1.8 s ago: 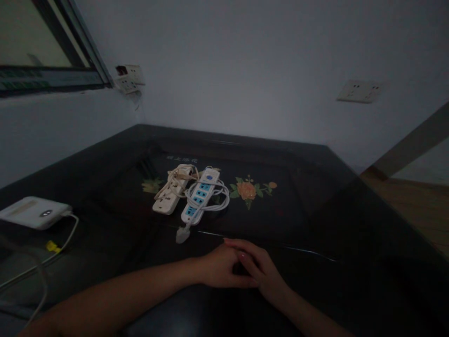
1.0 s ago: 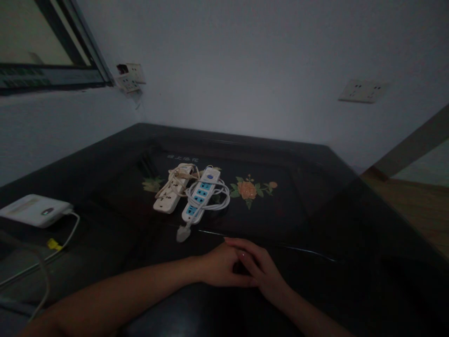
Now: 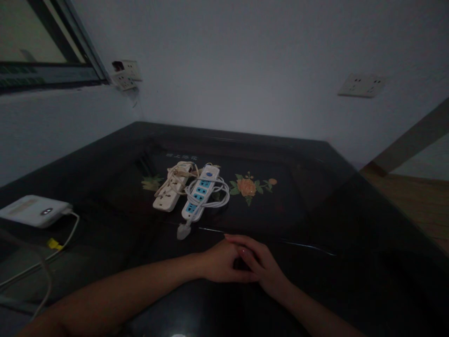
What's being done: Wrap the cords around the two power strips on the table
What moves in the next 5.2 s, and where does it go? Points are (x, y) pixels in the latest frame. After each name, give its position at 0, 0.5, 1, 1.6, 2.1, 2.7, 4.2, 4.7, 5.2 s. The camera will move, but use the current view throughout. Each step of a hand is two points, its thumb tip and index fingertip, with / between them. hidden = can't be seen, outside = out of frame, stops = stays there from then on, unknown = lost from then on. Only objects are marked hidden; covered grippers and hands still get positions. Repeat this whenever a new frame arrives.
white power strip with blue sockets and cord: (201, 192) (201, 192) (201, 192) (201, 192) (201, 192) (201, 192) (239, 219) (248, 226) (249, 222)
left hand: (256, 282)/(262, 273) (256, 282)/(261, 271) (257, 282)/(261, 271) (256, 282)/(261, 274) (256, 279)/(261, 268) (210, 211)/(215, 211) (229, 225)/(230, 205) (226, 223)/(236, 212) (245, 281)/(239, 260)
right hand: (239, 247)/(226, 239) (238, 247)/(226, 239) (239, 247)/(226, 240) (239, 247)/(226, 239) (239, 245)/(227, 238) (240, 232)/(232, 223) (234, 237)/(232, 216) (252, 243)/(247, 219) (278, 218)/(273, 216)

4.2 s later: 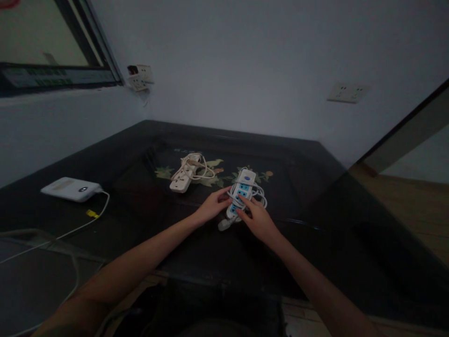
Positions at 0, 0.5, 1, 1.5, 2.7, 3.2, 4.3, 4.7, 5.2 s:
white power strip with blue sockets and cord: (241, 194) (249, 199) (249, 195) (249, 195) (249, 199) (248, 200) (247, 197) (247, 197) (247, 202)
left hand: (233, 201)/(234, 188) (230, 200)/(238, 193) (246, 239)/(241, 225) (241, 226)/(239, 226) (251, 184)/(248, 184) (254, 184)/(251, 182) (240, 180)/(238, 180) (244, 185)/(239, 187) (252, 190)/(248, 191)
right hand: (237, 210)/(235, 195) (251, 213)/(248, 197) (272, 195)/(268, 195) (274, 198)/(272, 194) (267, 204)/(267, 201) (269, 203)/(266, 198) (267, 201)/(267, 189) (266, 206)/(266, 189) (265, 203)/(264, 187)

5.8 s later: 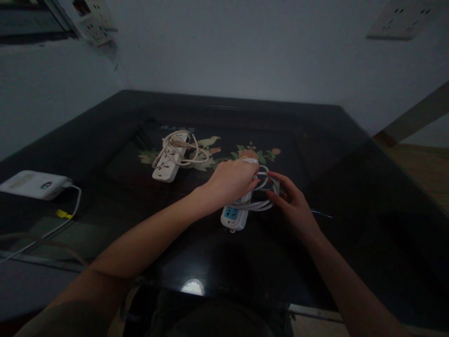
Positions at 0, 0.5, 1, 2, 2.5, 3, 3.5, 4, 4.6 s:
white power strip with blue sockets and cord: (242, 200) (240, 203) (236, 212) (239, 200) (238, 200) (238, 201) (239, 203) stops
left hand: (256, 179)/(253, 175) (255, 182)/(251, 180) (246, 190)/(256, 183) (258, 180)/(262, 171) (254, 182)/(251, 176) (260, 181)/(249, 181) (257, 184)/(262, 179) (257, 184)/(263, 177) (266, 187)/(262, 176)
right hand: (266, 192)/(266, 175) (265, 196)/(265, 176) (265, 197)/(263, 178) (265, 196)/(265, 178) (266, 195)/(263, 179) (266, 195)/(266, 177) (266, 194)/(269, 175) (267, 184)/(265, 181) (262, 184)/(262, 178)

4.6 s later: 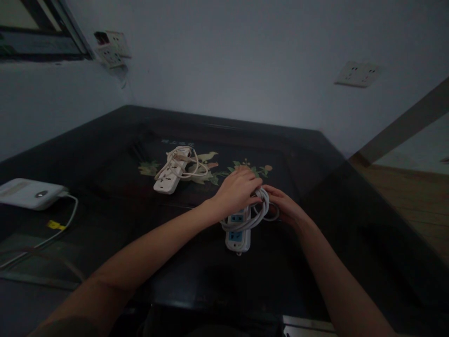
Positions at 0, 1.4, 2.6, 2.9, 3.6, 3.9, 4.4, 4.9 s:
white power strip with blue sockets and cord: (239, 215) (242, 226) (237, 216) (238, 216) (240, 216) (241, 212) (241, 210) (242, 216)
left hand: (261, 200)/(258, 190) (243, 194)/(250, 184) (239, 183)/(240, 185) (242, 186)/(241, 186) (242, 188)/(240, 186) (240, 183)/(242, 176) (240, 180)/(243, 174) (255, 205)/(256, 203)
right hand: (258, 197)/(257, 192) (260, 203)/(260, 198) (295, 184)/(293, 180) (293, 184)/(289, 182) (289, 184)/(286, 185) (287, 185)/(284, 189) (286, 195)/(279, 188) (289, 185)/(287, 183)

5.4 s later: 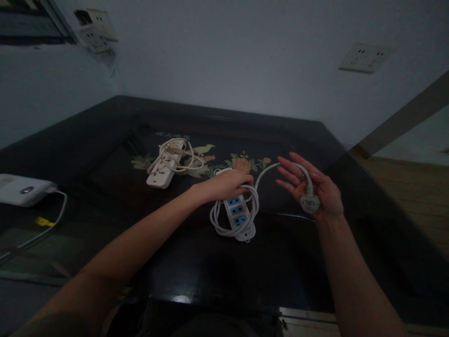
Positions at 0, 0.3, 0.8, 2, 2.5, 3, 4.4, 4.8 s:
white power strip with blue sockets and cord: (237, 206) (236, 206) (237, 206) (238, 206) (235, 208) (228, 208) stops
left hand: (248, 190)/(252, 191) (249, 193)/(252, 193) (249, 190)/(252, 190) (249, 189)/(249, 185) (246, 193)/(250, 191) (248, 190)/(250, 188) (233, 210)/(230, 196) (230, 213)/(230, 199)
right hand: (304, 171)/(289, 157) (288, 180)/(284, 174) (297, 179)/(296, 160) (273, 189)/(265, 191) (263, 193)/(259, 197) (251, 197)/(250, 203) (242, 202)/(239, 211) (238, 201)/(240, 208)

